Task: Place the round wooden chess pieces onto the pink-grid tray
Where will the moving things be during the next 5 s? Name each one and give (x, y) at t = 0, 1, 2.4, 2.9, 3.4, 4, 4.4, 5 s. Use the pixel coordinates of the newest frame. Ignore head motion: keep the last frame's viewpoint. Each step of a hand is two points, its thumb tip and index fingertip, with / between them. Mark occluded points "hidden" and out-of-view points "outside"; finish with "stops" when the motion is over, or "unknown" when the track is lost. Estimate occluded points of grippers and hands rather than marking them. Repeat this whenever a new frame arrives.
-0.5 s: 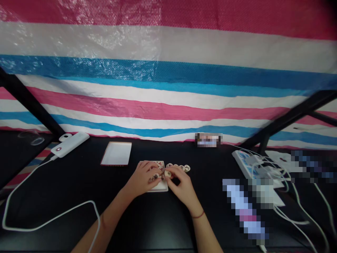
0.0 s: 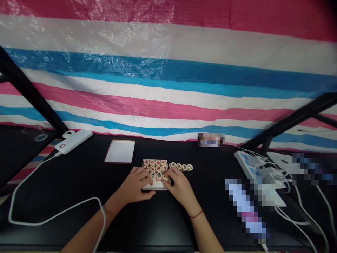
stack of round wooden chess pieces with black characters: (173, 165) (152, 169) (147, 180) (145, 178) (145, 178) (145, 178) (145, 178) hidden
stack of round wooden chess pieces with black characters: (179, 167) (179, 167) (179, 167) (179, 167) (177, 167) (158, 171) (168, 165) (160, 172)
left hand: (153, 191)/(151, 186) (148, 175)/(150, 165) (141, 171)/(144, 171) (143, 175)/(148, 176) (146, 182)/(152, 180) (155, 173)/(159, 166) (151, 175)/(152, 176) (154, 183)/(155, 182)
right hand: (165, 180)/(164, 180) (152, 170)/(152, 164) (143, 185)/(145, 179) (150, 179)/(149, 177) (180, 171)/(175, 165) (156, 172)/(157, 167) (167, 166)/(168, 162) (163, 173)/(162, 168)

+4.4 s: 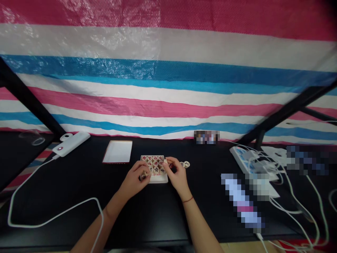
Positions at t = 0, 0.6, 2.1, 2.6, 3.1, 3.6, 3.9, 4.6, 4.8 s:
stack of round wooden chess pieces with black characters: (165, 162) (157, 169) (150, 176) hidden hidden hidden hidden hidden (148, 176)
stack of round wooden chess pieces with black characters: (182, 164) (182, 164) (182, 164) (182, 164) (182, 164) (182, 164) (180, 164) (177, 164) (160, 176)
left hand: (148, 173)/(149, 174) (152, 181)/(153, 180) (145, 177)/(154, 173) (151, 178)/(156, 178) (152, 178)/(156, 176) (149, 175)/(153, 173) (151, 178)/(154, 178) (152, 179)/(156, 173) (154, 182)/(156, 173)
right hand: (164, 163)/(165, 160) (160, 170)/(159, 166) (168, 170)/(163, 164) (180, 169)/(174, 159) (176, 168)/(171, 164) (157, 171)/(156, 165) (172, 164)/(168, 159) (178, 165)/(173, 161) (162, 177)/(158, 171)

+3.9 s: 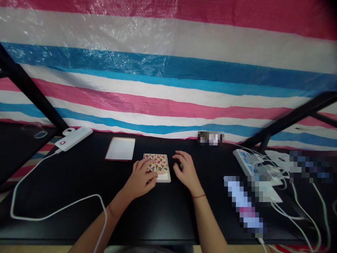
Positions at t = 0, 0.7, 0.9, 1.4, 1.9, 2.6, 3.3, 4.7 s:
stack of round wooden chess pieces with black characters: (183, 165) (181, 164) (164, 175) (165, 177) (160, 177) hidden hidden (159, 172)
stack of round wooden chess pieces with black characters: (190, 165) (190, 165) (190, 165) (190, 165) (190, 165) (188, 166) (170, 175) (165, 173)
left hand: (154, 177)/(157, 177) (155, 178)/(159, 172) (156, 181)/(159, 172) (159, 184)/(162, 177) (155, 180)/(156, 175) (163, 182)/(164, 177) (164, 183)/(165, 173) (138, 158)/(136, 150)
right hand: (176, 164)/(172, 158) (182, 165)/(176, 161) (166, 177)/(161, 170) (164, 179)/(163, 174) (163, 181)/(160, 181) (189, 167)/(186, 161) (169, 177)/(167, 172) (172, 176)/(170, 169)

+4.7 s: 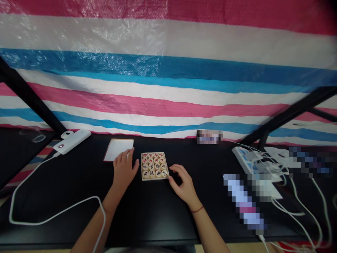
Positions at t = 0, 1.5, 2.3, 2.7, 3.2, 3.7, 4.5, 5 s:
chess box lid, yellow outside and white inside: (119, 150) (155, 165) (153, 158) stops
left hand: (136, 159)/(135, 151) (143, 176)/(142, 168) (136, 149)/(138, 145) (135, 149)/(136, 150) (135, 152)/(136, 153) stops
right hand: (171, 176)/(169, 169) (165, 175)/(164, 170) (167, 152)/(166, 154) (168, 148)/(167, 153) (167, 151)/(168, 156) stops

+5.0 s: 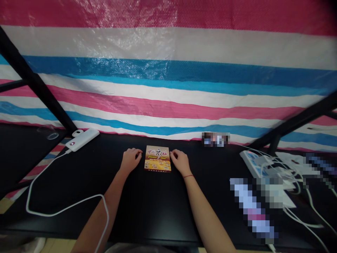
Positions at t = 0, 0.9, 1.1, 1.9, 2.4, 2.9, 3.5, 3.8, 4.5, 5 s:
chess box lid, yellow outside and white inside: (157, 158) (145, 160) (129, 164) (126, 160) stops
square chess box tray: hidden (151, 168) (151, 168) (160, 163) (155, 165) (151, 166) stops
stack of round wooden chess pieces with black characters: hidden hidden hidden (164, 164) (157, 166) (154, 167) stops
stack of round wooden chess pieces with black characters: hidden hidden hidden (169, 164) (163, 166) (159, 167) stops
stack of round wooden chess pieces with black characters: hidden hidden hidden (152, 170) (145, 172) (141, 174) stops
stack of round wooden chess pieces with black characters: hidden hidden hidden (158, 170) (151, 172) (147, 173) stops
stack of round wooden chess pieces with black characters: hidden hidden hidden (164, 170) (158, 172) (154, 173) stops
stack of round wooden chess pieces with black characters: hidden hidden hidden (170, 170) (164, 172) (160, 173) stops
round wooden chess piece with red character: hidden hidden hidden hidden hidden (142, 155) (151, 154) (162, 155) (174, 154) (175, 153)
left hand: (140, 153)/(141, 153) (142, 153)/(145, 152) (122, 145)/(128, 142) (144, 161)/(148, 153) (141, 154)/(142, 152) (143, 154)/(141, 154) (153, 155)/(150, 155) (155, 157)/(155, 153) (74, 110)/(77, 110) (142, 153)/(143, 154)
right hand: (171, 152)/(171, 156) (151, 145)/(149, 143) (134, 151)/(130, 143) (173, 156)/(168, 154) (166, 159)/(162, 155) (163, 159)/(159, 156) (159, 161)/(161, 151) (163, 158)/(162, 152) (174, 155)/(174, 153) (174, 155)/(174, 153)

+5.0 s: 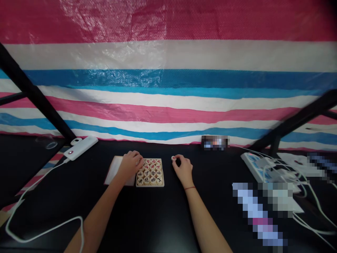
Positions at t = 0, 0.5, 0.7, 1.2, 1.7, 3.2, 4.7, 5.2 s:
left hand: (141, 160)/(142, 161) (141, 159)/(139, 162) (142, 160)/(139, 163) (141, 159)/(139, 163) (141, 160)/(140, 162) (143, 160)/(145, 158) (142, 161)/(143, 162) (148, 162)/(145, 163)
right hand: (174, 160)/(174, 158) (174, 159)/(174, 156) (170, 160)/(169, 157) (162, 163)/(160, 163) (162, 163)/(160, 163) (173, 159)/(173, 157) (170, 157)/(169, 155) (161, 160)/(160, 162)

